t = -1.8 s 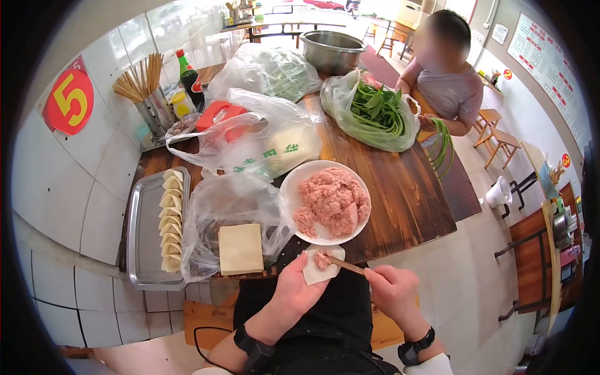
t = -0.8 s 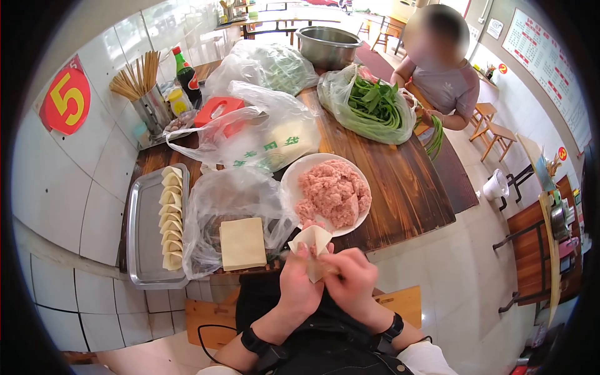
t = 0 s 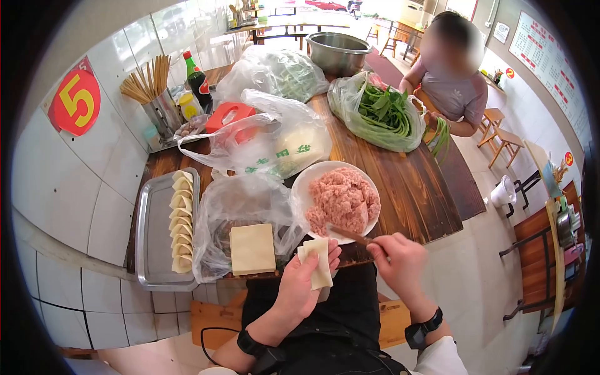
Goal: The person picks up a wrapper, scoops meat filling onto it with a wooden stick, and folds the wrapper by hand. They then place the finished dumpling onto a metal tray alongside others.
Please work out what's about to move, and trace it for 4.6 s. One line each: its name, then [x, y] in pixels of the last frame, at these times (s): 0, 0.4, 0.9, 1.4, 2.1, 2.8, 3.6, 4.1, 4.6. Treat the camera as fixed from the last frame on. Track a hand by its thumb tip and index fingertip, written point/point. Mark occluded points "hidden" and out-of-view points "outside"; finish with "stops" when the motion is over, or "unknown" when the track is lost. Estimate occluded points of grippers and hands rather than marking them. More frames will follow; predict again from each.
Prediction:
flat wooden stick: [351, 234] [357, 229] [334, 244] [372, 233] [307, 245] [355, 240] [345, 234] [355, 234] [364, 226]
pale dumpling wrapper: [316, 262] [318, 257] [319, 255] [325, 260] [330, 254] [265, 286] [184, 272] stops
left hand: [316, 251]/[325, 239] [318, 247]/[326, 232] [316, 244]/[324, 229] [311, 248]/[322, 247] [328, 262]/[332, 250] [274, 294]/[266, 261] [180, 277]/[177, 253] [151, 249]/[143, 233] [275, 266]/[270, 248]
right hand: [369, 249]/[376, 246] [375, 241]/[383, 242] [338, 261]/[341, 264] [345, 255]/[345, 250] [338, 251]/[342, 248] [346, 269]/[351, 258] [342, 263]/[345, 261] [354, 262]/[356, 261] [384, 233]/[383, 230]

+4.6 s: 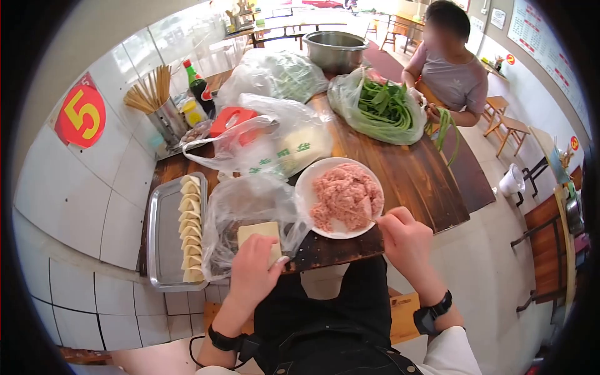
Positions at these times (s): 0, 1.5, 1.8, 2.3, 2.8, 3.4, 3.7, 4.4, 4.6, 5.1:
flat wooden stick: [366, 218] [370, 233] [368, 233] [373, 215] [372, 232] [352, 252] [368, 233] [358, 254] [369, 242] [342, 253]
pale dumpling wrapper: [260, 236] [239, 235] [311, 277] [332, 267] [329, 255] [331, 256] [331, 255] [327, 257] [330, 261] [330, 251]
left hand: [281, 261]/[275, 244] [212, 224]/[233, 213] [288, 261]/[307, 253] [318, 257]/[335, 250] [315, 239]/[332, 234] [316, 242]/[333, 236] [315, 241]/[333, 235] [310, 244]/[327, 236] [312, 251]/[330, 242] [319, 247]/[334, 232]
right hand: [386, 226]/[384, 222] [394, 245]/[391, 244] [392, 244]/[390, 244] [383, 232]/[382, 230] [390, 240]/[392, 242] [382, 267]/[377, 262] [387, 240]/[387, 241] [392, 266]/[387, 261] [386, 259]/[386, 256] [347, 262]/[348, 252]

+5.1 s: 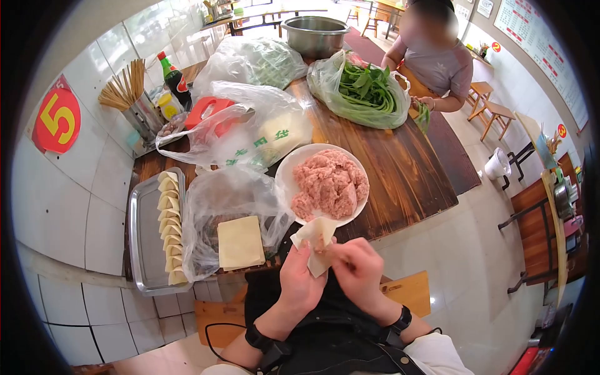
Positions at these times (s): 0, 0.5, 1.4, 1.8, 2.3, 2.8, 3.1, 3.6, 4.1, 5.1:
flat wooden stick: [328, 246] [321, 257] [328, 231] [322, 228] [347, 211] [290, 235] [288, 247] [333, 215] [362, 222] [343, 219]
pale dumpling wrapper: [315, 243] [299, 248] [301, 245] [304, 243] [312, 247] [317, 241] [314, 243] [224, 247] [152, 191] [155, 185]
left hand: [303, 240]/[318, 223] [296, 238]/[304, 220] [299, 234]/[307, 221] [298, 233]/[307, 218] [294, 236]/[305, 234] [314, 249]/[315, 240] [315, 248]/[316, 230] [227, 253]/[227, 227] [148, 194]/[150, 183] [188, 231]/[178, 216]
right hand: [333, 255]/[334, 244] [330, 264]/[329, 251] [347, 240]/[354, 234] [309, 261]/[318, 255] [333, 234]/[332, 231] [326, 242]/[328, 233] [321, 241]/[325, 239] [319, 253]/[327, 242] [353, 251]/[359, 250] [364, 231]/[364, 232]

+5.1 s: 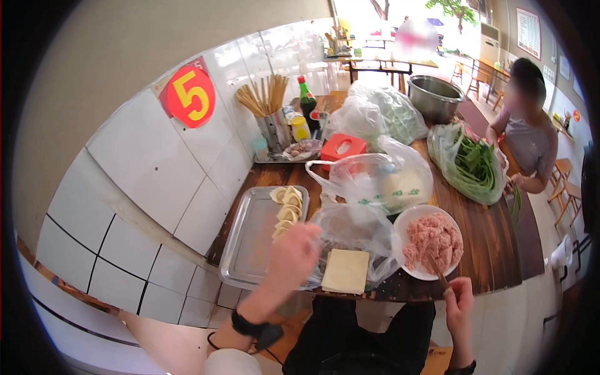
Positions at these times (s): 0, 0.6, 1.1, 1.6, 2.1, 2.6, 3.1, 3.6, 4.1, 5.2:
flat wooden stick: [439, 274] [452, 261] [450, 276] [448, 273] [432, 297] [428, 298] [450, 267] [384, 298] [425, 283] [395, 283]
pale dumpling wrapper: [346, 271] [351, 268] [381, 294] [405, 297] [409, 293] [404, 295] [413, 293] [405, 283] [400, 295] [405, 291]
left hand: [319, 246]/[315, 231] [356, 274]/[353, 271] [360, 277]/[382, 272] [399, 285]/[412, 282] [400, 280]/[415, 274] [397, 282]/[410, 277] [404, 286]/[419, 275] [400, 280]/[413, 269] [402, 284]/[411, 275] [403, 287]/[405, 287]
right hand: [450, 288]/[451, 288] [463, 276]/[465, 279] [462, 286]/[464, 287] [460, 276]/[462, 276] [449, 316]/[449, 317] [452, 308]/[452, 306] [435, 290]/[431, 286] [405, 304]/[408, 293] [440, 294]/[446, 289] [417, 295]/[421, 292]

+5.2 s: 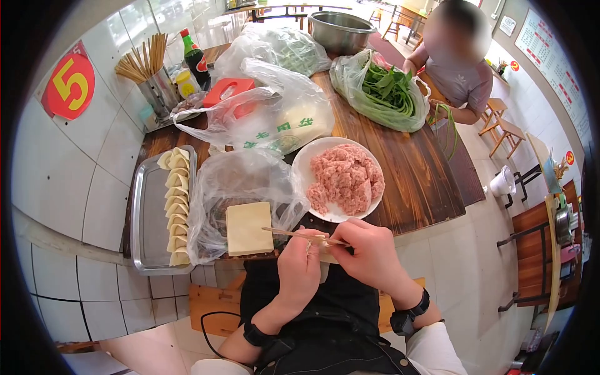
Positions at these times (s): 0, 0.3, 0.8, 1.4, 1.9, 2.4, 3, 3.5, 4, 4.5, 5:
flat wooden stick: [302, 235] [296, 227] [330, 214] [361, 212] [357, 220] [353, 221] [376, 221] [378, 218] [368, 214] [362, 232] [373, 240]
pale dumpling wrapper: [319, 242] [323, 239] [318, 249] [151, 170] [162, 170] stops
pale dumpling wrapper: [249, 228] [249, 228] [249, 228] [249, 228] [249, 228] [249, 228] [252, 225] [215, 203] [322, 263] [329, 240] [329, 243]
left hand: [315, 238]/[318, 237] [318, 246]/[322, 235] [319, 255]/[315, 227] [149, 174]/[151, 157] [164, 173]/[163, 160] [153, 179]/[143, 165] [257, 239]/[253, 236] [196, 193]/[211, 185] [309, 250]/[326, 245] [313, 225]/[332, 218] [313, 230]/[330, 223]
right hand: [333, 246]/[338, 241] [328, 238]/[330, 231] [325, 244]/[335, 241] [353, 244]/[361, 245] [351, 249]/[358, 249] [367, 243]/[370, 236] [398, 234]/[400, 238] [402, 225]/[405, 229] [388, 218]/[393, 221] [386, 237]/[390, 239] [395, 251]/[398, 251]

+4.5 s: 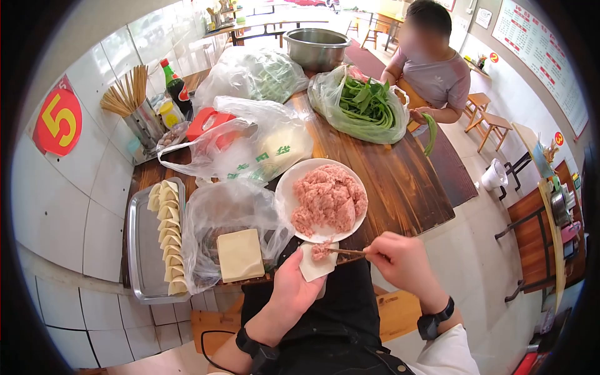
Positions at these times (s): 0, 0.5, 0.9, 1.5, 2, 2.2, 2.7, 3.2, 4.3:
flat wooden stick: [346, 251] [358, 257] [354, 241] [359, 210] [288, 265] [291, 267] [335, 232] [346, 234] [294, 255]
pale dumpling wrapper: [318, 260] [318, 263] [318, 245] [326, 247] [309, 242] [302, 249] [305, 256] stops
left hand: [300, 247]/[317, 239] [300, 252]/[317, 244] [302, 239]/[316, 226] [308, 242]/[325, 229] [294, 241]/[315, 224] [292, 243]/[309, 227] [299, 246]/[310, 232] [292, 250]/[304, 242] [313, 258]/[308, 238]
right hand: [370, 254]/[374, 255] [381, 266]/[385, 266] [380, 247]/[384, 247] [352, 241]/[345, 237] [314, 267]/[313, 256] [315, 274]/[313, 258] [352, 244]/[358, 241] [319, 265]/[325, 258] [318, 250]/[323, 249]

